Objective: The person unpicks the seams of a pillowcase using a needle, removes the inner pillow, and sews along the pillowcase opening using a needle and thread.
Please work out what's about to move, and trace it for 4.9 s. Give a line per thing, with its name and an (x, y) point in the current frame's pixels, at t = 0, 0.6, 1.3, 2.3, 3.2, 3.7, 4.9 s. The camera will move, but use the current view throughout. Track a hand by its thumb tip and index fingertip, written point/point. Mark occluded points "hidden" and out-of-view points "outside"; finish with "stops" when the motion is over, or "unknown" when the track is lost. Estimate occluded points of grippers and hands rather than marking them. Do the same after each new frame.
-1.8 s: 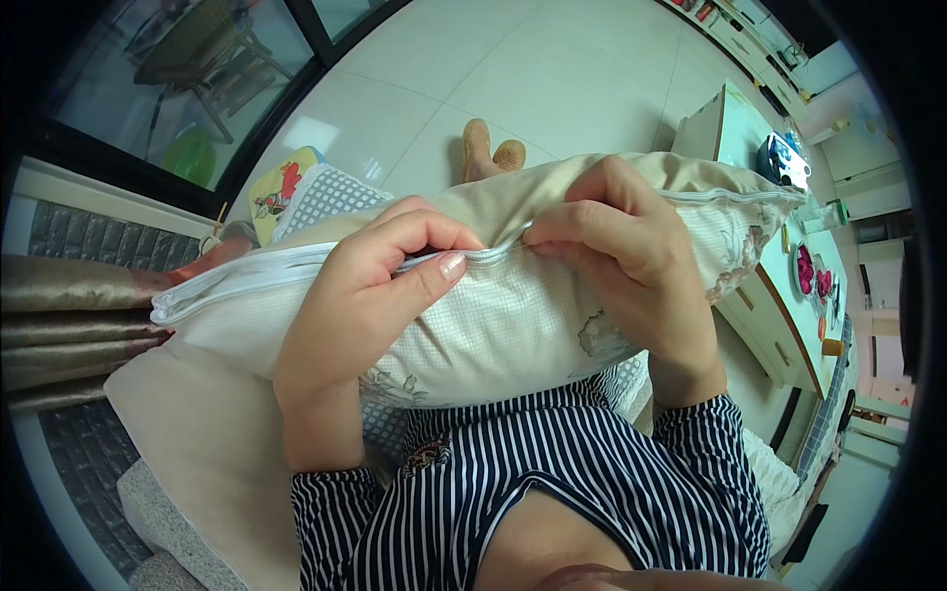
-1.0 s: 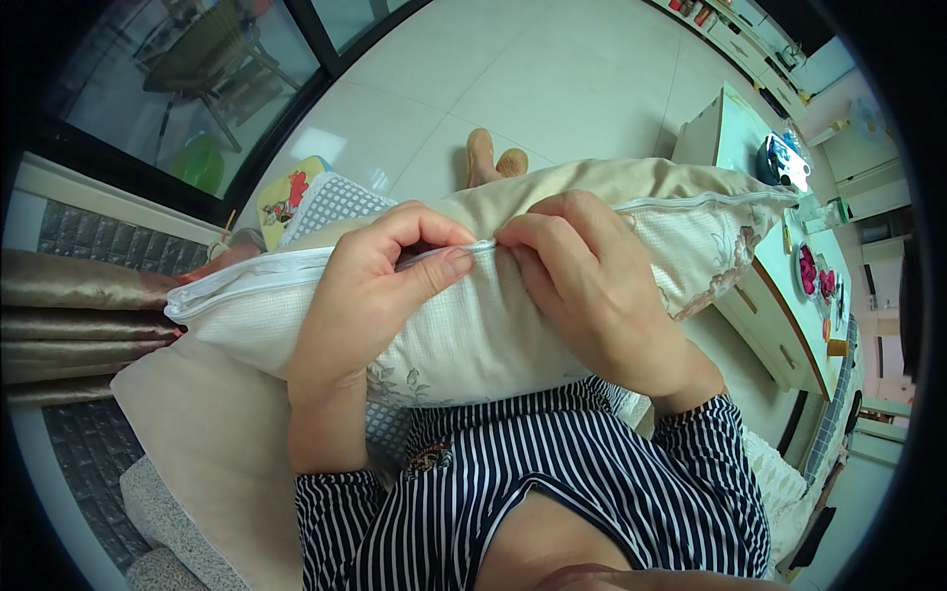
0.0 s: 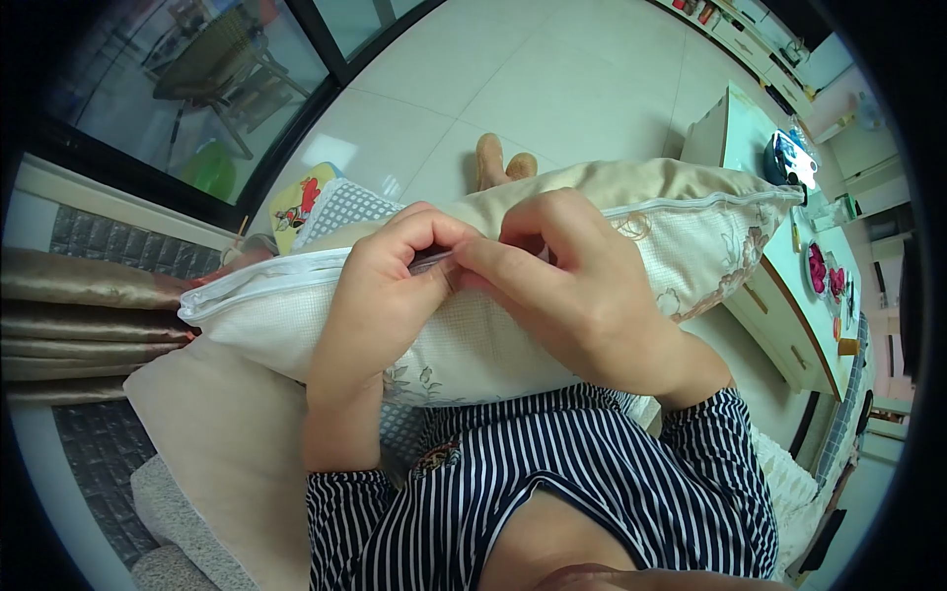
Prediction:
cream floral pillow with zippered case: (500, 306) (505, 296) (491, 301) (486, 295) (479, 295) stops
sewing needle with tan thread: (436, 257) (842, 222) (491, 269) (492, 267) (485, 266) (484, 256) (440, 251)
left hand: (474, 263)/(478, 250) (470, 261)/(468, 248) (454, 275)/(425, 227) (460, 263)/(424, 247) (449, 268)/(427, 262) (427, 265)/(418, 253) (428, 249)/(441, 248)
right hand: (498, 273)/(484, 247) (822, 244)/(806, 188) (536, 291)/(523, 266) (528, 294)/(524, 273) (511, 288)/(507, 273) (516, 266)/(506, 251) (493, 246)/(490, 234)

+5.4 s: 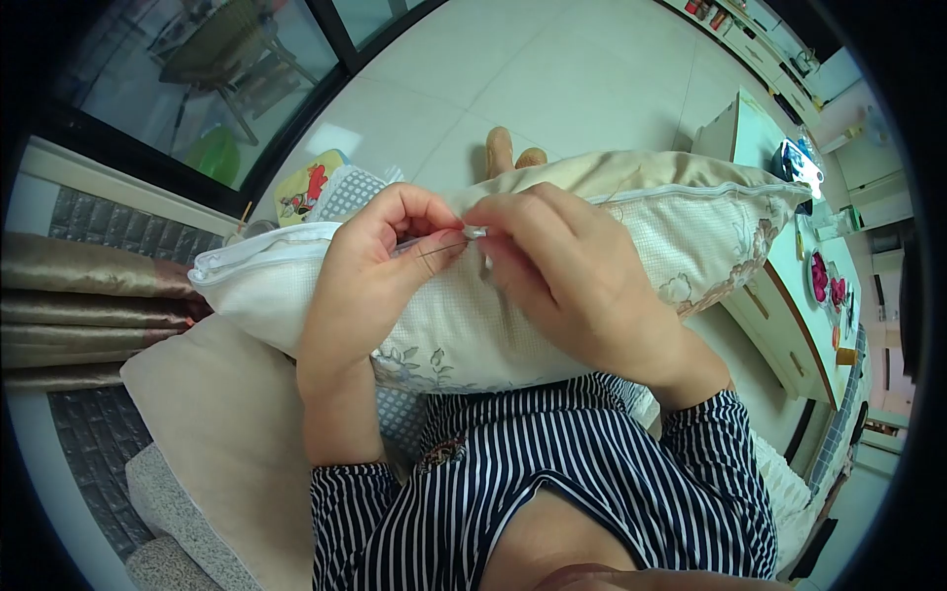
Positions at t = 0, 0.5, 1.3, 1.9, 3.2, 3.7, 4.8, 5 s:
cream floral pillow with zippered case: (500, 291) (506, 287) (545, 294) (560, 271) (543, 263) (558, 256) stops
sewing needle with tan thread: (444, 248) (815, 179) (754, 75) (613, 148) (588, 113) (678, 131) (571, 219) (568, 223)
left hand: (456, 235)/(454, 220) (455, 247)/(453, 236) (512, 271)/(508, 257) (522, 271)/(521, 236) (446, 259)/(451, 241) (504, 235)/(504, 202) (526, 235)/(515, 210) (521, 236)/(511, 211)
right hand: (497, 253)/(491, 227) (818, 192)/(772, 181) (759, 89)/(756, 62) (607, 157)/(622, 150) (576, 137)/(595, 130) (669, 143)/(658, 104) (611, 251)/(611, 220) (600, 247)/(604, 224)

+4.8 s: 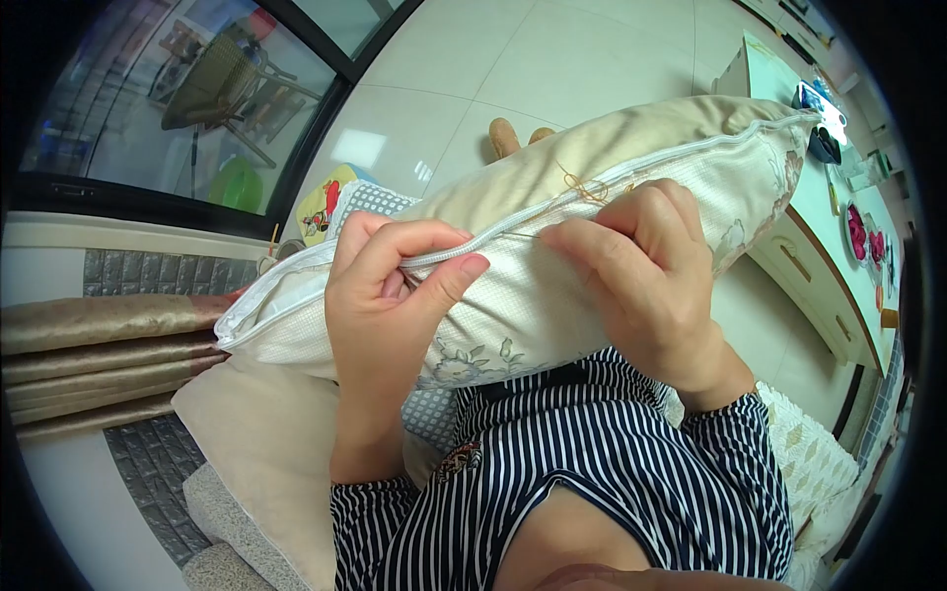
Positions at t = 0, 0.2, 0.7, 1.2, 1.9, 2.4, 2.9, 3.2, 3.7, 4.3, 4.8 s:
cream floral pillow with zippered case: (518, 270) (515, 271) (514, 273) (515, 277) (505, 286) (511, 271) (503, 271) (499, 273) (488, 273) (482, 269) (481, 269)
sewing needle with tan thread: (522, 235) (522, 238) (516, 235) (508, 241) (436, 241) (844, 169) (506, 250) (477, 240) (484, 251) (477, 251) (473, 249)
left hand: (478, 259)/(460, 236) (474, 260)/(456, 237) (465, 257)/(452, 221) (458, 260)/(469, 250) (461, 242)/(464, 226) (445, 237)/(439, 228) (427, 238)/(426, 227) (426, 234)/(425, 229) (437, 251)/(411, 243) stops
right hand: (580, 260)/(565, 231) (568, 256)/(559, 235) (554, 243)/(540, 223) (538, 239)/(536, 224) (505, 245)/(485, 227) (834, 192)/(806, 148) (568, 251)/(552, 222) (540, 256)/(518, 232) (528, 265)/(528, 251) (517, 272)/(512, 257) (509, 269)/(503, 252)

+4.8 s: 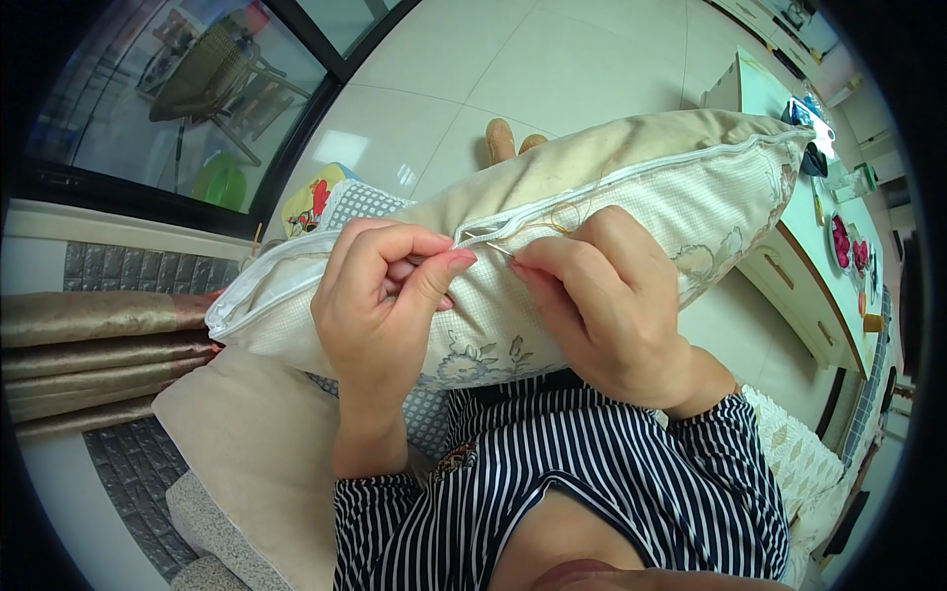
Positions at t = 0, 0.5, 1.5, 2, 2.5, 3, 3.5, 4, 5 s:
cream floral pillow with zippered case: (506, 270) (511, 269) (511, 277) (513, 279) (506, 282) (502, 287) (512, 294) (508, 293) (463, 248)
sewing needle with tan thread: (500, 250) (503, 248) (504, 232) (503, 244) (473, 247) (428, 253) (849, 232) (858, 258) (737, 53)
left hand: (463, 250)/(440, 240) (458, 246)/(435, 240) (437, 250)/(456, 243) (451, 253)/(463, 244) (454, 251)/(432, 217) (447, 255)/(430, 232) (434, 274)/(413, 247) (413, 309)/(385, 288) (321, 270)/(305, 246)
right hand: (533, 270)/(534, 253) (538, 272)/(540, 251) (529, 234)/(525, 216) (528, 242)/(534, 231) (528, 258)/(521, 233) (483, 260)/(471, 240) (832, 241)/(808, 224) (822, 263)/(831, 241) (684, 68)/(708, 48)

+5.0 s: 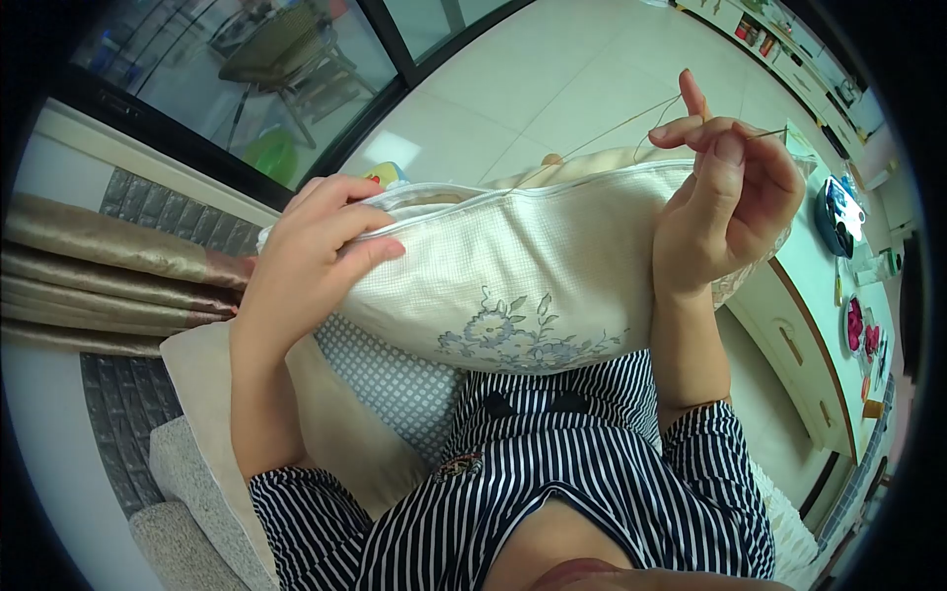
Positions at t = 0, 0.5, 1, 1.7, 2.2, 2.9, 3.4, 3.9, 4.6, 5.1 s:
cream floral pillow with zippered case: (518, 259) (527, 246) (522, 247) (531, 255) (525, 259) (524, 263) (522, 268) (528, 274) stops
sewing needle with tan thread: (768, 134) (764, 122) (761, 126) (531, 200) (512, 212) (512, 222) (503, 227) stops
left hand: (389, 249)/(380, 225) (392, 234)/(391, 217) (388, 236)/(401, 216) (461, 215)/(449, 197) (467, 235)/(455, 215) (469, 236)/(457, 221) (469, 243)/(460, 223) (464, 248)/(469, 230) (470, 243)/(484, 230) (469, 240)/(484, 225)
right hand: (726, 142)/(746, 128) (726, 129)/(744, 117) (719, 137)/(740, 122) (575, 212)/(565, 190) (566, 233)/(540, 206) (564, 252)/(544, 223) (548, 252)/(531, 226) (544, 236)/(534, 221) (537, 235)/(536, 228) (536, 234)/(534, 224)

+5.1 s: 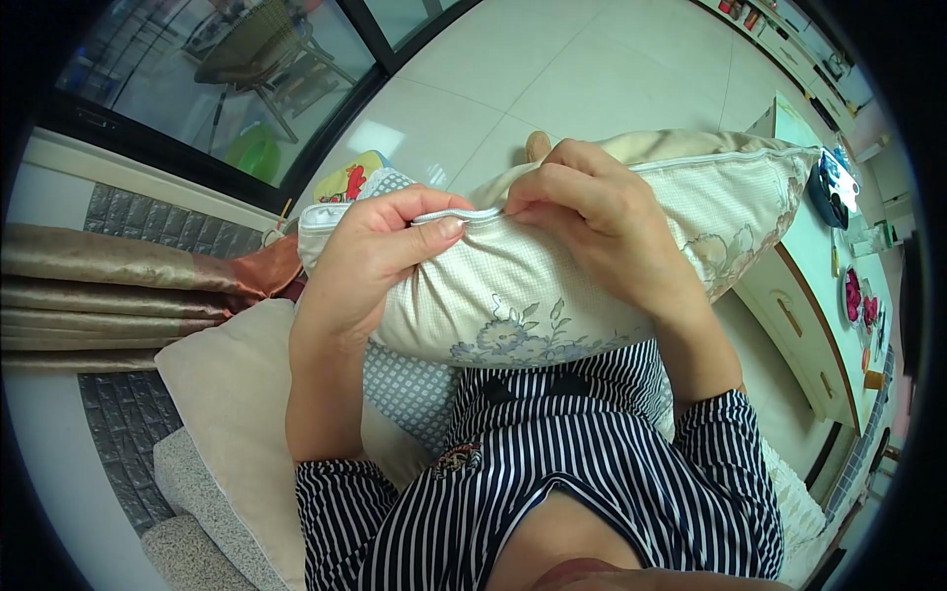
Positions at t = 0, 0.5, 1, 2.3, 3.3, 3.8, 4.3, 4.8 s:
cream floral pillow with zippered case: (530, 260) (524, 259) (524, 263) (536, 254) (524, 254) (515, 264) (512, 261) (506, 259)
sewing needle with tan thread: (494, 214) (477, 210) (426, 227) (716, 95) (638, 124) (488, 229) (493, 220) (485, 235)
left hand: (457, 224)/(473, 207) (461, 214)/(468, 201) (459, 221)/(465, 206) (455, 216)/(454, 205) (411, 239)/(401, 223) (417, 238)/(415, 229) (418, 235)/(415, 224) (441, 243)/(423, 229)
right hand: (530, 213)/(527, 202) (516, 216)/(512, 194) (483, 242)/(467, 223) (727, 131)/(718, 77) (653, 145)/(633, 123) (529, 230)/(518, 212) (539, 228)/(527, 206) (528, 253)/(523, 240)

